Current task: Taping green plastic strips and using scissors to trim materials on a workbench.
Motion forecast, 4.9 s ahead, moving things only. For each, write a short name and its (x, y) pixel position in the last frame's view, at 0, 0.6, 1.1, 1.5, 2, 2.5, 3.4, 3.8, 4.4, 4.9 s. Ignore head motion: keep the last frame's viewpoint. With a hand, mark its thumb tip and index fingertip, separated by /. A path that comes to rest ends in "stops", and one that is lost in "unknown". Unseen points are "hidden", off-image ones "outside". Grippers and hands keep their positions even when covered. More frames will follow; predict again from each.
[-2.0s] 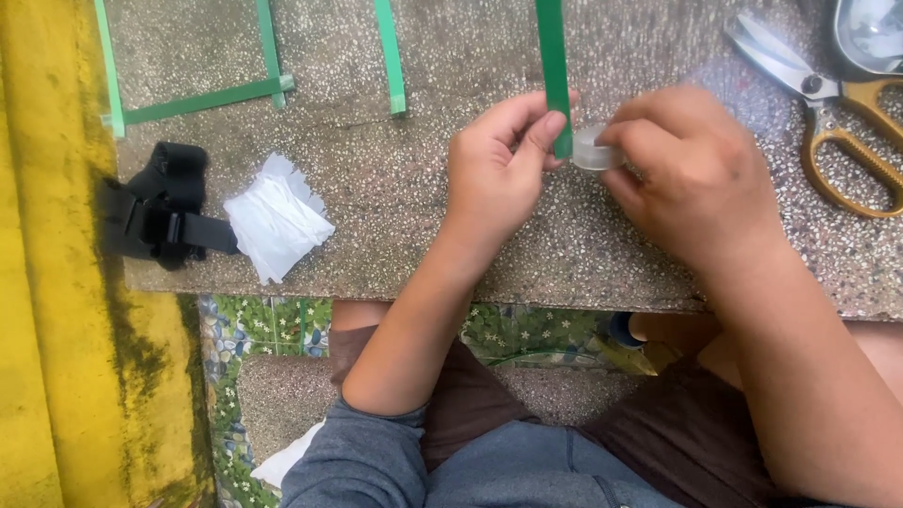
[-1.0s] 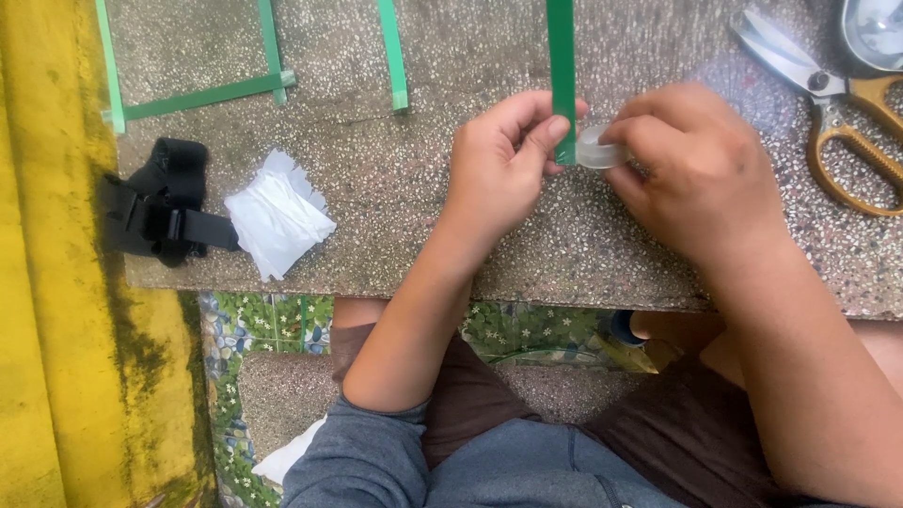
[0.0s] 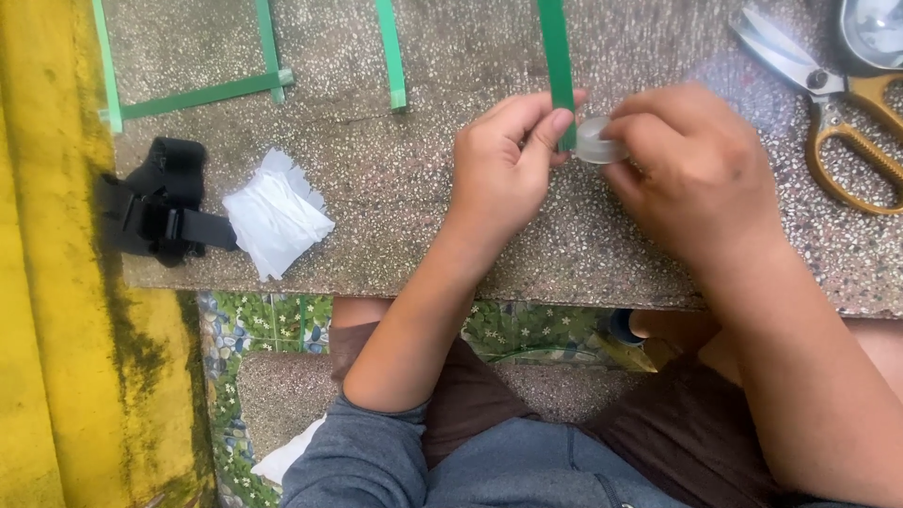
green plastic strip: (555, 42) (564, 43) (594, 40) (553, 41) (556, 43) (555, 45) (558, 42) (562, 44) (579, 43) (562, 43)
left hand: (566, 118)/(582, 101) (564, 118)/(586, 102) (582, 128)/(584, 97) (566, 117)/(577, 102) (560, 120)/(575, 116) (569, 127)/(585, 124) (564, 117)/(579, 103) (559, 118)/(576, 120) (573, 120)/(592, 99) (579, 118)/(587, 103)
right hand: (598, 134)/(622, 137) (608, 132)/(625, 135) (596, 127)/(631, 135) (593, 133)/(619, 138) (594, 130)/(625, 135) (600, 130)/(626, 131) (596, 128)/(622, 136) (598, 128)/(627, 134) (607, 115)/(633, 135) (595, 117)/(621, 146)

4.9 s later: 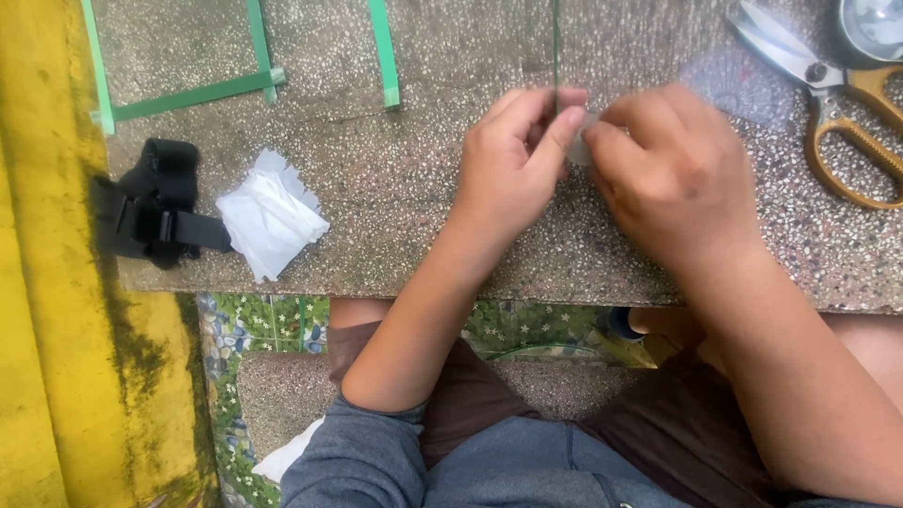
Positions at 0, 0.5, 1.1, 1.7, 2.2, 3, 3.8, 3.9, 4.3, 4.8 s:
green plastic strip: (556, 40) (550, 42) (548, 47) (547, 51) (523, 51) (531, 52) (535, 51) (536, 50) (595, 23) (605, 3)
left hand: (574, 115)/(581, 100) (557, 118)/(570, 131) (559, 126)/(555, 154) (567, 131)/(594, 122) (579, 115)/(580, 137) (559, 120)/(580, 110) (564, 121)/(584, 119) (566, 122)/(586, 119) (578, 121)/(565, 56) (560, 138)/(590, 109)
right hand: (590, 114)/(617, 143) (571, 130)/(611, 142) (577, 122)/(628, 141) (578, 126)/(628, 144) (586, 112)/(607, 147) (572, 127)/(617, 140) (581, 124)/(623, 143) (575, 126)/(623, 143) (584, 137)/(609, 148) (580, 147)/(610, 153)

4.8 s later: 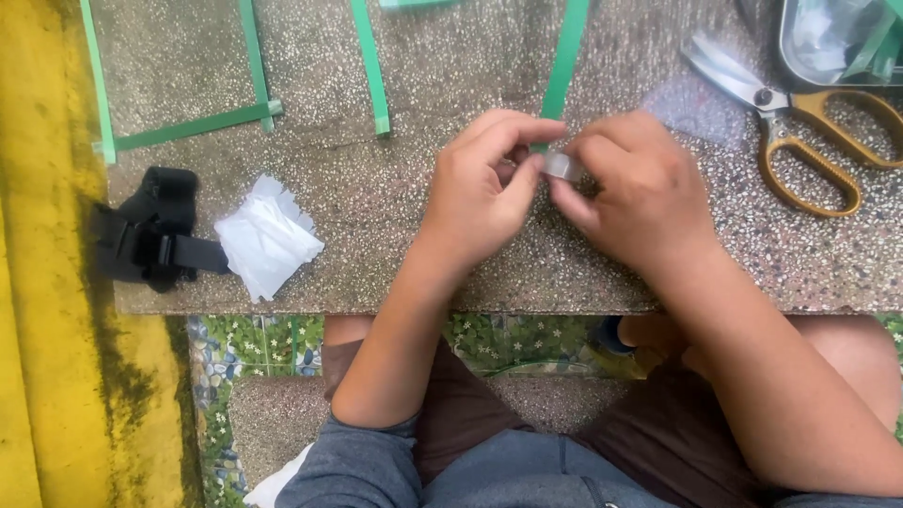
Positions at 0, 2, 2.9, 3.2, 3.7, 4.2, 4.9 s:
clear tape roll: (560, 167) (520, 176) (527, 181) (527, 181) (524, 175) (532, 159) (533, 169)
yellow-handled scissors: (769, 100) (742, 132) (654, 181) (661, 172) (658, 166) (659, 159) (664, 156)
green plastic strip: (570, 42) (609, 79) (622, 92) (635, 94) (637, 83) (637, 73) (651, 78)
left hand: (538, 160)/(562, 134) (533, 185)/(541, 156) (538, 192)/(550, 170) (536, 189)/(553, 166) (532, 181)/(553, 155) (545, 180)/(558, 132) (543, 186)/(559, 132)
right hand: (557, 168)/(584, 173) (818, 196)/(820, 158) (719, 225)/(738, 158) (725, 218)/(747, 149) (719, 210)/(742, 147) (718, 203)/(743, 134) (723, 201)/(746, 141)

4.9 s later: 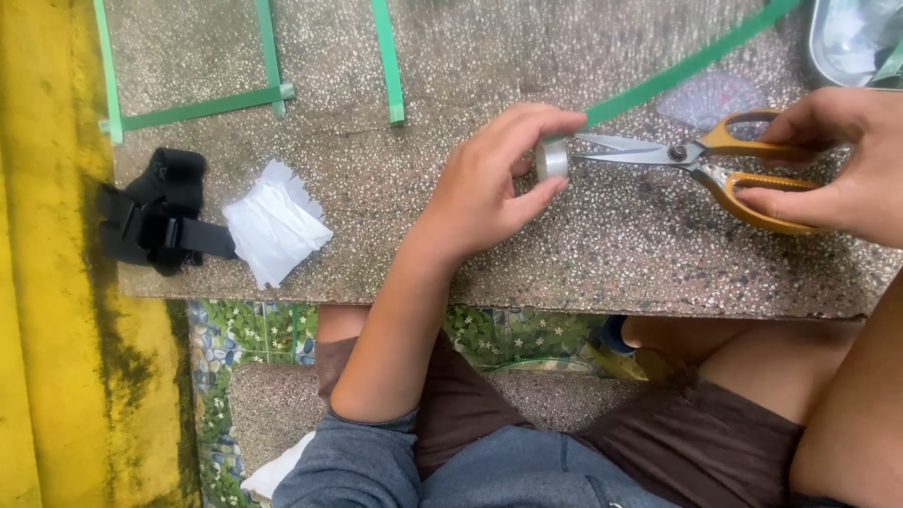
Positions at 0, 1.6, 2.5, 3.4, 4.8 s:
clear tape roll: (552, 161) (547, 169) (542, 162) (556, 143) (556, 143)
yellow-handled scissors: (683, 154) (782, 118) (770, 124) stops
green plastic strip: (680, 71) (676, 52) (694, 103) (750, 181) (795, 186)
left hand: (561, 180)/(581, 124) (558, 188)/(578, 115) (559, 188)/(567, 124) (572, 153)/(583, 136) (582, 181)/(585, 180)
right hand: (743, 202)/(769, 141) (828, 171)/(859, 141) (639, 106)/(628, 107) (614, 145)/(642, 169) (626, 170)/(649, 214)

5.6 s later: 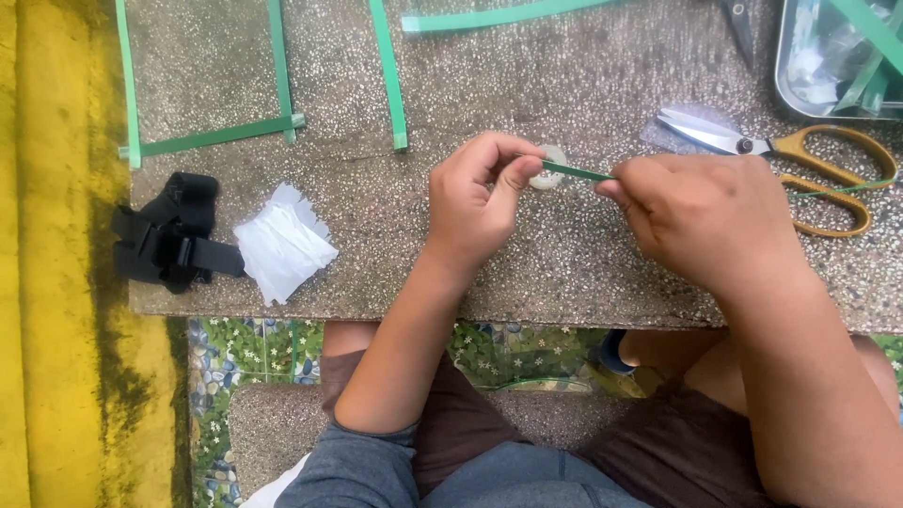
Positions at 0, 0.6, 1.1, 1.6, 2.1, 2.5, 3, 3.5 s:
green plastic strip: (720, 190) (680, 173) (718, 163) (620, 91) (545, 61) (537, 10) (413, 9) (382, 11)
green plastic strip: (501, 16) (501, 16) (501, 16) (501, 16) outside outside (412, 1) outside
green plastic strip: (388, 62) (388, 62) (388, 62) (388, 62) (388, 62) (388, 62) (388, 62) (407, 38)
left hand: (537, 158)/(541, 159) (507, 141)/(513, 158) (536, 160)/(540, 156) (477, 112)/(492, 119) (468, 28)/(462, 16) (466, 62)/(454, 45) (386, 76)/(366, 66) (430, 72)/(363, 83)
right hand: (604, 177)/(656, 209) (624, 166)/(665, 192) (632, 152)/(659, 173) (654, 116)/(647, 83) (720, 112)/(727, 69) (715, 100)/(729, 59) (716, 88)/(725, 58) (727, 84)/(739, 51)

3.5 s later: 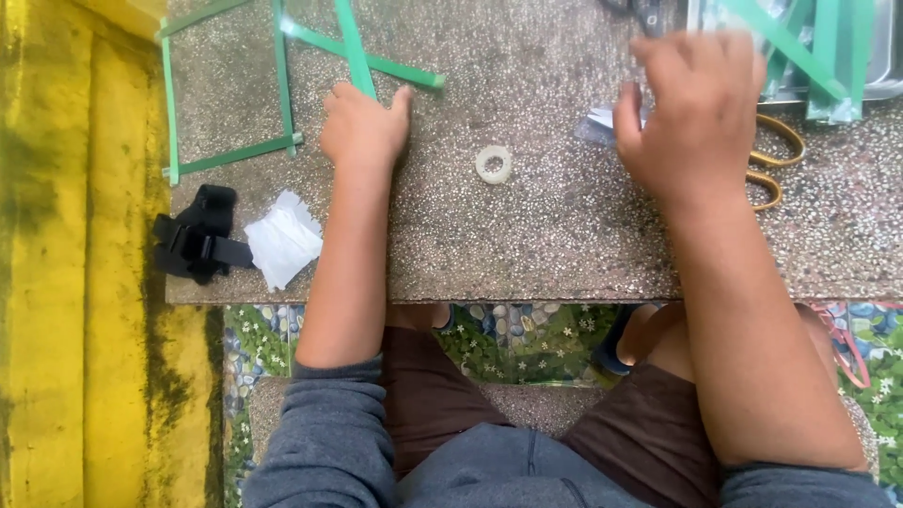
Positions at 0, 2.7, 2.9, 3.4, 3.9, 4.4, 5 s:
green plastic strip: (348, 31) (352, 62) stops
green plastic strip: (370, 59) (344, 50) stops
bundle of green plastic strips: (810, 45) (878, 26) (854, 19) (635, 36) (488, 25) (543, 50) (544, 53)
left hand: (404, 88)/(350, 101) (622, 73)/(620, 35) outside/(696, 5) (527, 13)/outside (540, 63)/(531, 30) (610, 122)/(558, 39) (558, 84)/outside
right hand: (632, 76)/(636, 48) (867, 68)/(865, 75) (846, 35)/(859, 8) (643, 110)/(650, 62) (538, 177)/(551, 76) (525, 155)/(532, 132) (544, 149)/(535, 123)

